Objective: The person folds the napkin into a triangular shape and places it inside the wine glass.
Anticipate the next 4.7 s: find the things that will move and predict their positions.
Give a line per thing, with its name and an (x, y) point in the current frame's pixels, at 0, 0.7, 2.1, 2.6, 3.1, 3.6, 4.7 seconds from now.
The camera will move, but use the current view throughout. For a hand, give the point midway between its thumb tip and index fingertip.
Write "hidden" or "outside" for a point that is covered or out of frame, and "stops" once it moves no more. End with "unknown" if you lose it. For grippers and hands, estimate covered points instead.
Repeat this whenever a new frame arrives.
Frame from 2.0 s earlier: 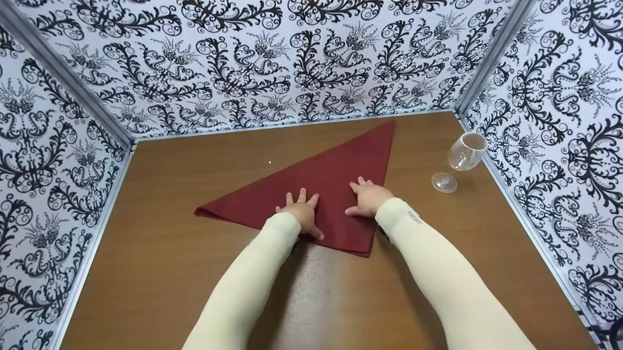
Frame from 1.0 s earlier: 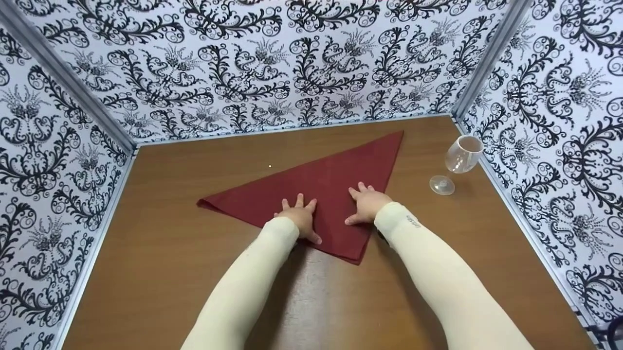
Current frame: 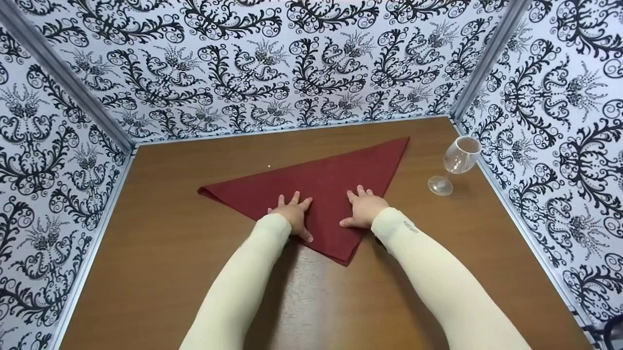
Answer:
left hand: (314, 221) (321, 240) (324, 260) (325, 257) (325, 249) (320, 245) (319, 249)
right hand: (347, 210) (345, 233) (339, 255) (339, 255) (339, 251) (338, 244) (339, 245)

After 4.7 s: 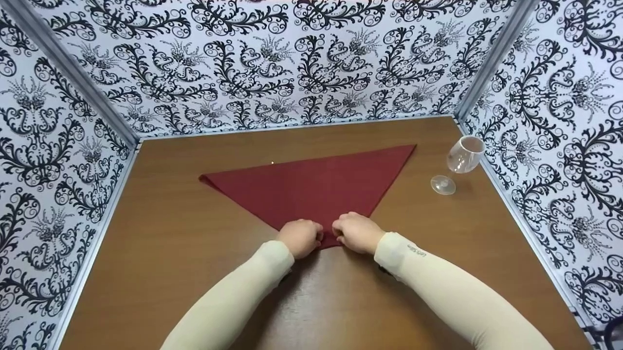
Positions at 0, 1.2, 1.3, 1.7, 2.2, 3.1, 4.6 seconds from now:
left hand: (321, 246) (317, 239) (316, 239) (315, 240) (319, 245) (314, 231) (314, 231)
right hand: (341, 242) (342, 236) (342, 236) (340, 236) (337, 242) (338, 230) (336, 228)

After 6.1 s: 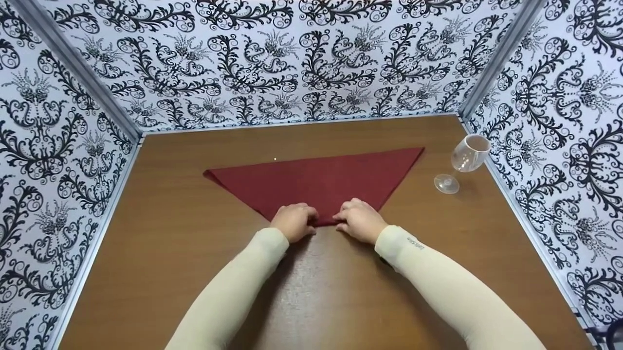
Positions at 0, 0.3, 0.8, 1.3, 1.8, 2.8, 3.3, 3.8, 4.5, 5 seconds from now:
left hand: (318, 229) (316, 225) (314, 220) (315, 221) (318, 226) (311, 218) (314, 225) (313, 223) (310, 217) (308, 215)

